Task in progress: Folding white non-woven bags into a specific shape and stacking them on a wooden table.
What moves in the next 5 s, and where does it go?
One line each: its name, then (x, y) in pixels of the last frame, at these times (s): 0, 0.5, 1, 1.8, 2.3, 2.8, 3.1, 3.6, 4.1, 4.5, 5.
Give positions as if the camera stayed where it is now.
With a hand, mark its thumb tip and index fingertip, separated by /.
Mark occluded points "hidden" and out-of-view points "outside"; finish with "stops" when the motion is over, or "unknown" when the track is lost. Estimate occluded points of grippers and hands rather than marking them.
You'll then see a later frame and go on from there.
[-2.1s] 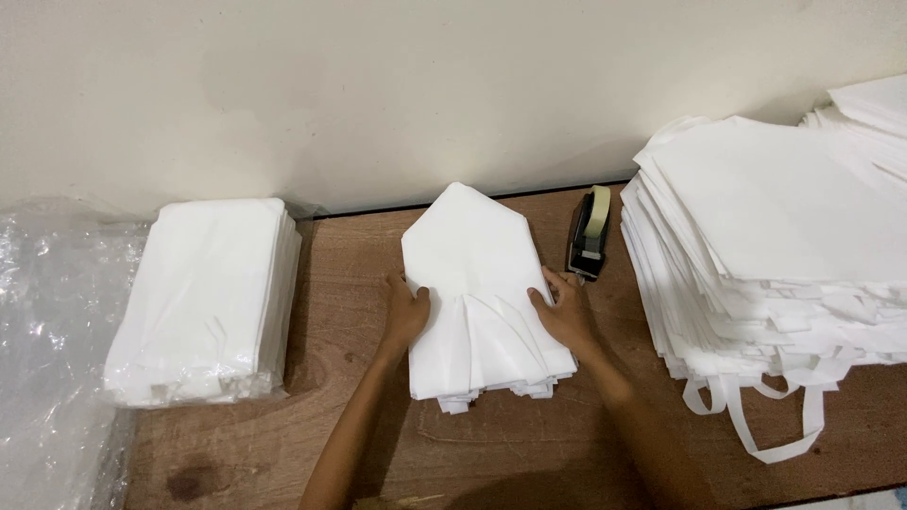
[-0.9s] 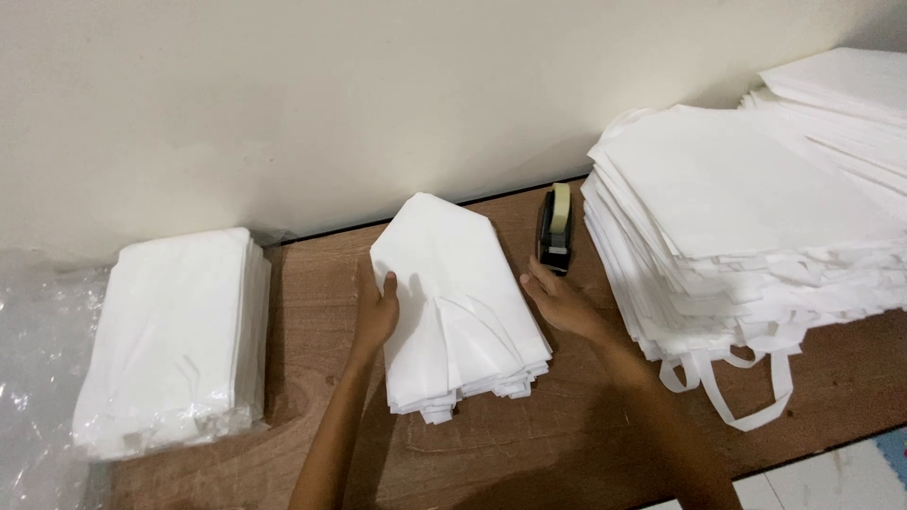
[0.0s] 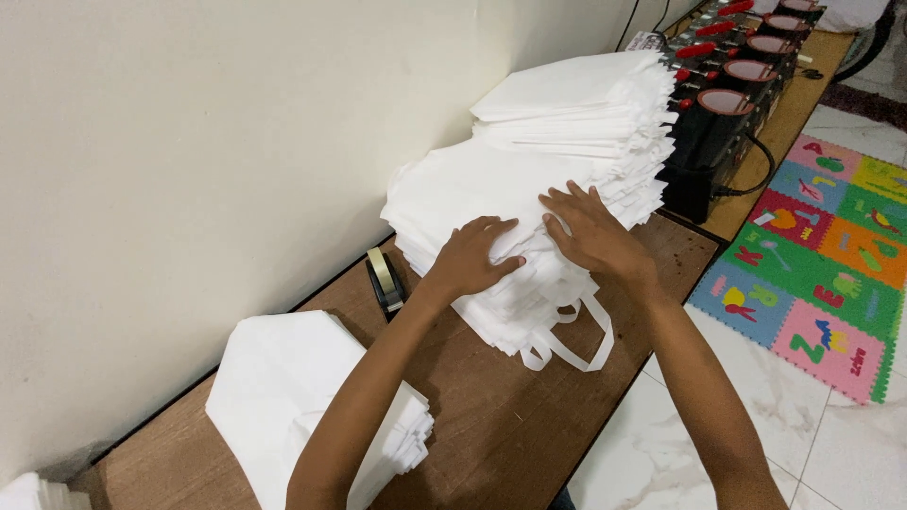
white non-woven bag: (482, 195) (471, 193) (287, 329) (305, 407) (312, 405) (312, 407) (314, 405) (312, 411) (298, 420) stops
left hand: (523, 260)/(517, 223) (443, 222)/(446, 219) (251, 251)/(266, 274) (256, 366)/(247, 352) (258, 437)/(212, 434) (230, 434)/(214, 431) (239, 436)/(223, 433) (236, 432)/(218, 430) (325, 272)/(304, 238) (491, 272)/(488, 230) (450, 256)/(459, 256)
right hand: (545, 219)/(542, 207) (489, 254)/(505, 220) (310, 354)/(360, 361) (348, 451)/(360, 472) (330, 368)/(342, 342) (345, 362)/(349, 345) (354, 359)/(352, 341) (352, 356)/(360, 339) (381, 291)/(370, 242) (527, 225)/(512, 209) (521, 254)/(512, 235)

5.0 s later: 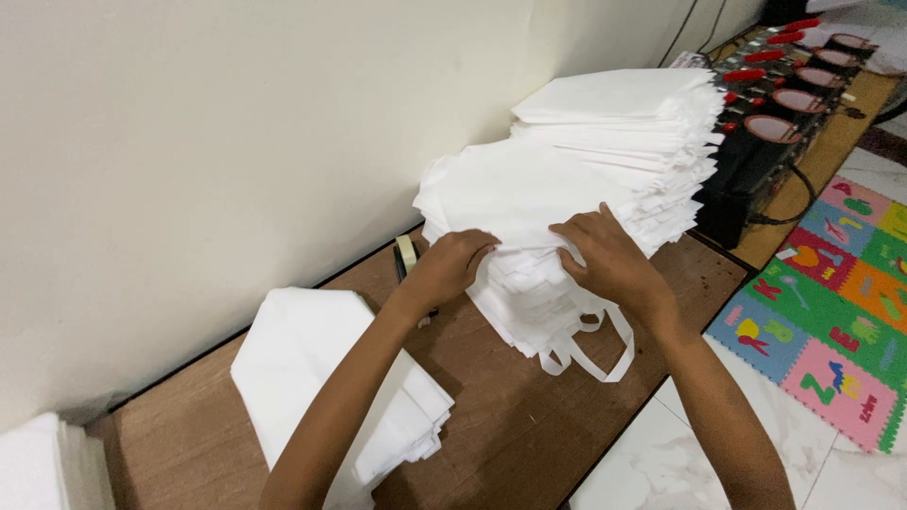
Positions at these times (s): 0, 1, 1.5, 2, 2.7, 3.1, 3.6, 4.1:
white non-woven bag: (510, 198) (333, 371) (327, 376) (327, 387) stops
left hand: (493, 246)/(501, 247) (395, 364)/(410, 351) (283, 393)/(246, 373) (307, 429)/(236, 405) (262, 403)/(232, 393) (296, 299)/(275, 273) (527, 253)/(516, 203) (509, 262)/(518, 247)
right hand: (561, 252)/(554, 233) (329, 413)/(318, 423) (365, 338)/(376, 311) (365, 353)/(371, 331) (383, 340)/(386, 323) (404, 307)/(378, 287) (551, 226)/(536, 208) (547, 250)/(546, 230)

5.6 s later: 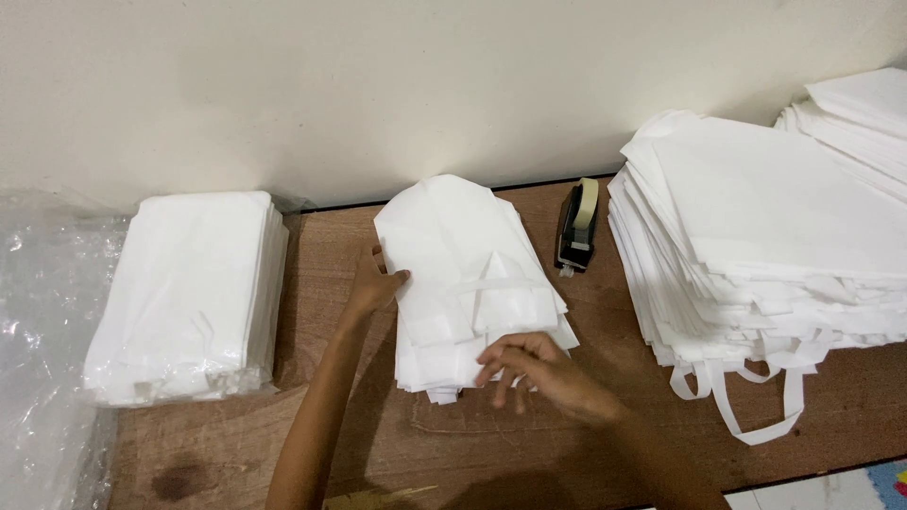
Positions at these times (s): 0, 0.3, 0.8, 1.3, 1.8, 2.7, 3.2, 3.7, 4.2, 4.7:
white non-woven bag: (765, 198) (765, 198) (765, 198) (765, 198) (765, 198) (765, 198) (700, 215) (531, 191) (466, 281) (449, 269)
left hand: (408, 269)/(380, 245) (411, 285)/(386, 253) (420, 293)/(394, 275) (414, 311)/(393, 285) (462, 224)/(438, 190) (744, 285)/(768, 252) (684, 196)/(703, 202) (584, 239)/(618, 239) (402, 243)/(378, 222) (377, 248)/(379, 241)
right hand: (493, 350)/(479, 364) (528, 290)/(540, 265) (541, 277)/(542, 272) (540, 289)/(543, 277) (583, 263)/(581, 238) (779, 296)/(812, 264) (732, 262)/(728, 245) (503, 280)/(493, 282) (479, 346)/(491, 306) (462, 364)/(449, 385)

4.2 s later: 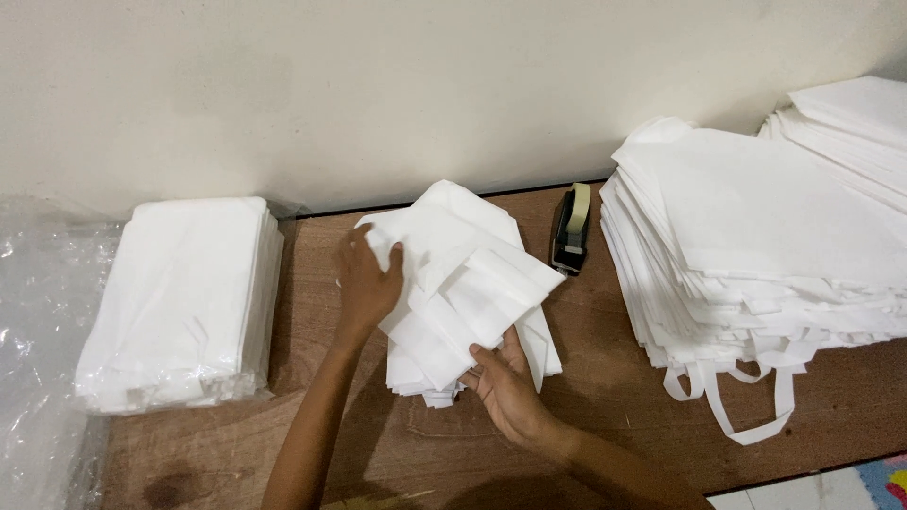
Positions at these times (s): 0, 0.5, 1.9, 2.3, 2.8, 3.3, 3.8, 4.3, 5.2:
white non-woven bag: (461, 283) (444, 273) (463, 285) (470, 296) (470, 296) (470, 296) (470, 296) (470, 296) hidden
white non-woven bag: (751, 201) (751, 201) (751, 201) (751, 201) (751, 201) (751, 201) (668, 221) (537, 203) (454, 272)
left hand: (396, 246)/(373, 225) (371, 253)/(374, 245) (412, 303)/(396, 292) (390, 280)/(380, 271) (647, 200)/(657, 168) (737, 308)/(752, 252) (678, 208)/(682, 200) (487, 166)/(439, 105) (376, 249)/(349, 239)
right hand: (474, 347)/(485, 308) (457, 365)/(445, 387) (531, 286)/(519, 277) (551, 279)/(552, 266) (701, 225)/(690, 201) (765, 270)/(788, 251) (691, 250)/(695, 242) (584, 207)/(568, 201) (523, 313)/(584, 268)

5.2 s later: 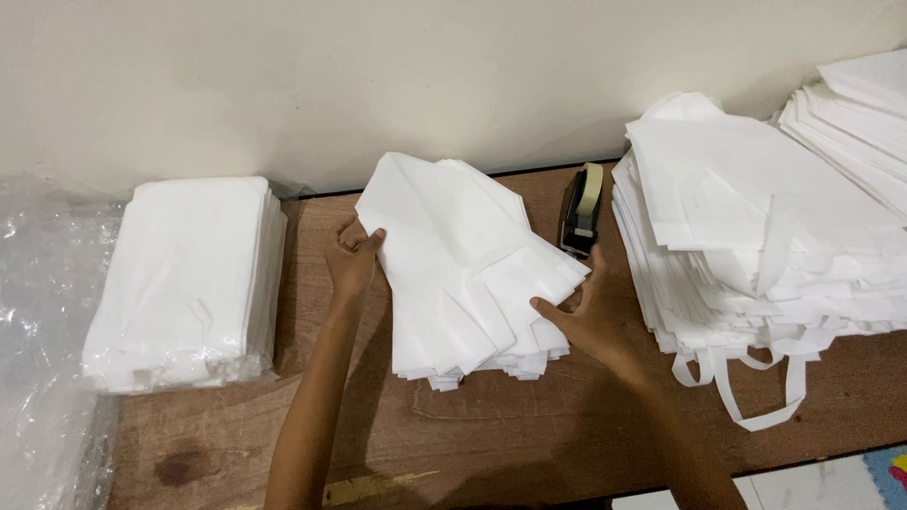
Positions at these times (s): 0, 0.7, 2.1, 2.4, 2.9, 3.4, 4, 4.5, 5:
white non-woven bag: (461, 255) (459, 258) (454, 261) (455, 260) (457, 260) (463, 258) (467, 261) (462, 263) (497, 256)
stack of folded white bags: (471, 286) (471, 286) (471, 286) (471, 286) (471, 286) (471, 286) (470, 278) (466, 279) (501, 272)
left hand: (381, 231)/(353, 220) (392, 200)/(386, 208) (384, 220)/(388, 214) (395, 233)/(383, 219) (403, 245)/(379, 231) (407, 283)/(379, 252) (418, 288)/(393, 274) (400, 293)/(378, 282) (439, 286)/(431, 278)
right hand: (531, 298)/(595, 252) (518, 319)/(530, 278) (555, 287)/(536, 293) (538, 287)/(521, 269) (588, 257)/(535, 264) (541, 313)/(540, 268) (539, 305)/(535, 278) (535, 301)/(538, 281) (565, 280)/(563, 272)

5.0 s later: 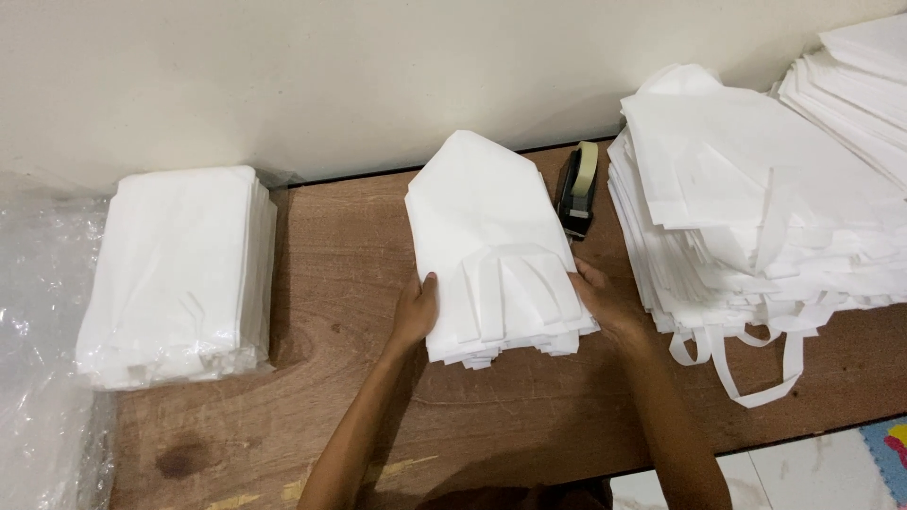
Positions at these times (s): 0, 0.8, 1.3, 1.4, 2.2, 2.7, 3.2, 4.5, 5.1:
white non-woven bag: (492, 241) (509, 262) (509, 262) (509, 262) (509, 262) (509, 262) (509, 262) hidden hidden
white non-woven bag: (734, 163) (734, 163) (734, 163) (733, 170) (515, 146) (464, 220) (467, 240) (488, 218) (481, 213)
left hand: (433, 272)/(425, 264) (612, 192)/(610, 155) (644, 233)/(685, 191) (648, 222)/(680, 197) (585, 127)/(605, 128) (438, 210)/(401, 179) (459, 240)/(414, 200) (437, 183)/(436, 194) (430, 166)/(420, 168)
right hand: (562, 263)/(559, 254) (655, 277)/(622, 248) (785, 234)/(806, 209) (788, 233)/(812, 210) (571, 228)/(572, 189) (564, 220)/(535, 217) (561, 264)/(549, 250) (543, 260)/(559, 247) (555, 261)/(558, 247)

